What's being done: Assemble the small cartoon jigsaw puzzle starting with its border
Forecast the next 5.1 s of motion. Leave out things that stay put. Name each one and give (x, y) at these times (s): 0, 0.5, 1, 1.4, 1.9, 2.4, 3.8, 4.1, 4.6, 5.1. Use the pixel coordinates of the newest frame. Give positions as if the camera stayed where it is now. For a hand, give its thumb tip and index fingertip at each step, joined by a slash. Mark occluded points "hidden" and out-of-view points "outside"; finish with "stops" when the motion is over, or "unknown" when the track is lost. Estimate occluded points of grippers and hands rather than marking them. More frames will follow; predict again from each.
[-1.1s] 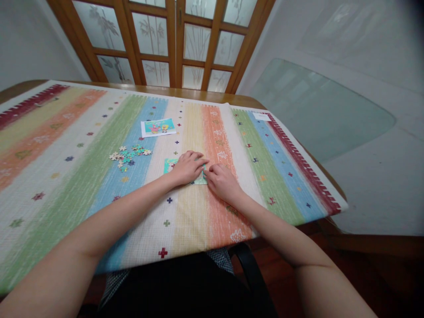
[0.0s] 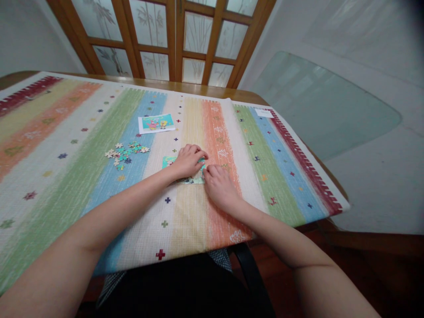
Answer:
cream patterned puzzle piece: hidden hidden hidden hidden hidden (145, 150) (147, 152) (159, 149) (151, 150) hidden
left hand: (202, 162)/(206, 159) (203, 166)/(206, 159) (203, 164)/(207, 159) (202, 162)/(201, 157) (202, 165)/(201, 158) (202, 165)/(202, 158) (139, 170)/(140, 155) (127, 152)/(132, 140) (135, 154)/(140, 148) (129, 148)/(135, 149)
right hand: (207, 178)/(203, 176) (210, 173)/(204, 172) (209, 175)/(205, 174) (205, 171)/(206, 169) (206, 171)/(205, 170) (208, 175)/(205, 175) (151, 151)/(150, 151) (161, 148)/(160, 151) (154, 149)/(151, 151) (154, 147)/(152, 150)

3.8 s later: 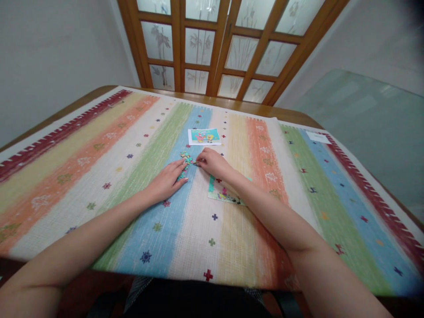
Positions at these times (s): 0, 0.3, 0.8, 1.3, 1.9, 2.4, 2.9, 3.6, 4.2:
cream patterned puzzle piece: (195, 163) (207, 163) (199, 162) hidden hidden hidden hidden hidden hidden
yellow and white puzzle piece: hidden hidden hidden hidden hidden hidden (193, 164) (199, 158) (241, 183)
left hand: (188, 180)/(188, 165) (180, 161)/(184, 151) (185, 164)/(188, 158) (181, 158)/(184, 159) (184, 184)/(183, 177) (181, 166)/(180, 171) (182, 165)/(179, 170) (187, 164)/(183, 169) (213, 184)/(222, 185)
right hand: (198, 163)/(196, 163) (208, 162)/(205, 164) (202, 162)/(198, 163) (200, 159)/(198, 161) (194, 172)/(191, 172) (200, 169)/(194, 169) (197, 165)/(192, 166) (201, 159)/(197, 160) (239, 185)/(238, 184)

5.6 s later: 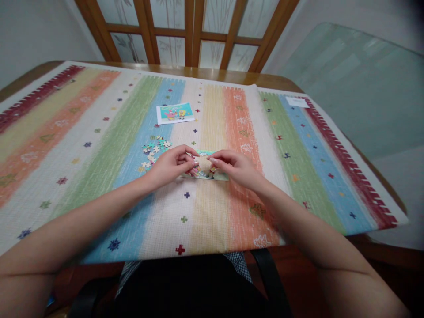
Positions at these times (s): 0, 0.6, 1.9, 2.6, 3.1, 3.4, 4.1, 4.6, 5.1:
yellow and white puzzle piece: (209, 159) (200, 164) (207, 170) (204, 169) (206, 164) (206, 165) hidden hidden hidden
left hand: (197, 164)/(197, 159) (198, 158)/(197, 154) (201, 187)/(205, 181) (200, 187)/(206, 181) (199, 181)/(204, 180) (199, 177)/(201, 182) (173, 176)/(169, 181) (146, 165)/(143, 169) (147, 165)/(148, 162)
right hand: (211, 161)/(206, 163) (197, 165)/(201, 162) (206, 167)/(210, 169) (204, 164)/(208, 168) (205, 160)/(208, 165) (205, 161)/(210, 164) (175, 167)/(178, 172) (164, 160)/(159, 160) (165, 161)/(164, 159)

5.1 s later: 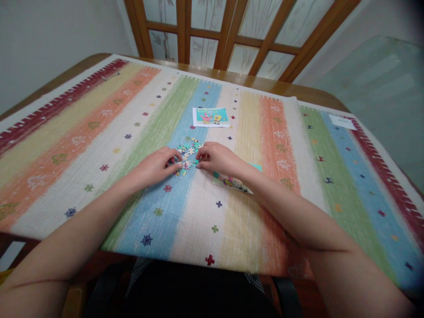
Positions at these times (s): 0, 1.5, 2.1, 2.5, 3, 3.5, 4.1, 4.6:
pink puzzle piece: (196, 163) (229, 169) (228, 173) (229, 172) hidden hidden hidden hidden
left hand: (182, 166)/(182, 163) (223, 188)/(230, 180) (221, 188)/(229, 181) (222, 189)/(228, 183) (227, 188)/(232, 182) (176, 163)/(176, 160) (182, 175)/(182, 168) (186, 169)/(183, 165)
right hand: (198, 165)/(197, 162) (231, 165)/(232, 169) (228, 167)/(230, 169) (236, 166)/(233, 165) (239, 178)/(235, 179) (213, 159)/(206, 158) (207, 156)/(200, 154) (206, 153)/(201, 153)

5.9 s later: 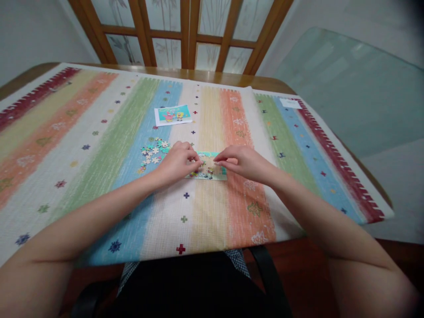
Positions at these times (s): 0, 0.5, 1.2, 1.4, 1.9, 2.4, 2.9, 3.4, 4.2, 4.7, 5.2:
left hand: (202, 162)/(197, 166) (205, 163)/(202, 164) (164, 163)/(161, 165) (162, 161)/(160, 163) (164, 166)/(168, 162) (163, 167)/(165, 164) (162, 166)/(163, 161) (155, 156)/(156, 160) (157, 156)/(157, 161) (160, 159)/(160, 164) (159, 160)/(159, 151)
right hand: (217, 162)/(213, 164) (222, 168)/(218, 169) (176, 150)/(172, 149) (172, 151)/(167, 149) (172, 154)/(170, 151) (174, 154)/(172, 151) (175, 153)/(172, 150) (171, 153)/(165, 152) (163, 154)/(160, 155) (157, 156)/(163, 158) (162, 150)/(172, 153)

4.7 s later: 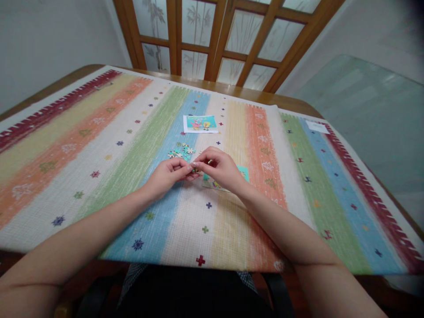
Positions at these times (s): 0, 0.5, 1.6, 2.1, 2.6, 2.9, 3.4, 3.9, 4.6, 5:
yellow and green puzzle piece: (193, 169) (192, 166) (195, 168) (195, 171) (196, 173) (215, 175) (233, 172) (235, 174) (233, 175) (201, 167)
teal puzzle piece: hidden (199, 160) (200, 163) (203, 170) (219, 154) (243, 165) (245, 176) (243, 175) (240, 176) (235, 174)
left hand: (195, 167)/(190, 171) (193, 168)/(190, 158) (194, 171)/(194, 165) (195, 176)/(199, 166) (197, 172)/(195, 171) (219, 179)/(216, 179) (235, 171)/(232, 173) (234, 173)/(229, 173) (234, 173)/(228, 172) (200, 165)/(197, 166)
right hand: (192, 163)/(194, 166) (200, 160)/(204, 162) (197, 162)/(204, 166) (200, 165)/(200, 168) (217, 151)/(218, 154) (242, 160)/(243, 164) (243, 174)/(244, 177) (243, 172)/(241, 175) (242, 175)/(239, 177) (239, 174)/(236, 176)

